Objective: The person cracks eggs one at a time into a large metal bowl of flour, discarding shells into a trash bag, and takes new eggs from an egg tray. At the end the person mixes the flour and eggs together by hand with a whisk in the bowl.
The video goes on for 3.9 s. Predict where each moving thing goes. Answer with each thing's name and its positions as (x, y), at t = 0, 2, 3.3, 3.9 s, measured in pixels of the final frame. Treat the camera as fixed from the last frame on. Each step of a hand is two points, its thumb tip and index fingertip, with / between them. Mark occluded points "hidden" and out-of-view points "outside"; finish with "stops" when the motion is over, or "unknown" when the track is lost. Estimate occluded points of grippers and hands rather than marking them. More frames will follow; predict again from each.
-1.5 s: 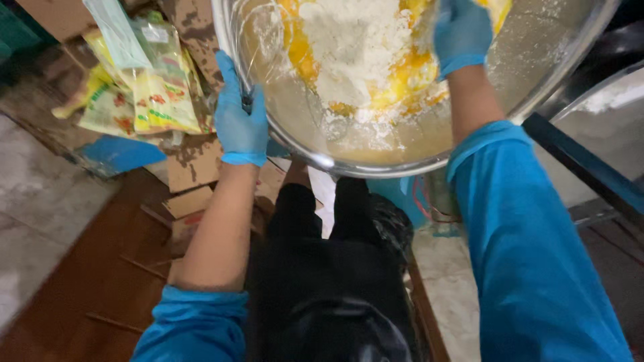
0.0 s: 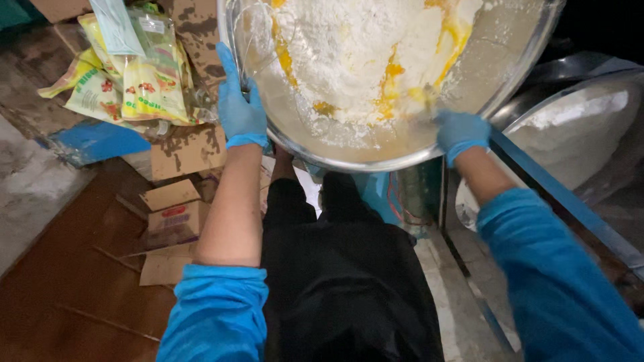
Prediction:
metal mixing spoon: (427, 111) hidden (420, 48) (417, 50)
wire whisk: (253, 48) (267, 42) (275, 51) (276, 49)
left hand: (248, 86)/(218, 42) (252, 89)/(216, 41) (260, 86)/(223, 41) (262, 84)/(225, 36)
right hand: (437, 120)/(431, 114) (386, 3)/outside (415, 50)/(416, 58) (407, 54)/(405, 64)

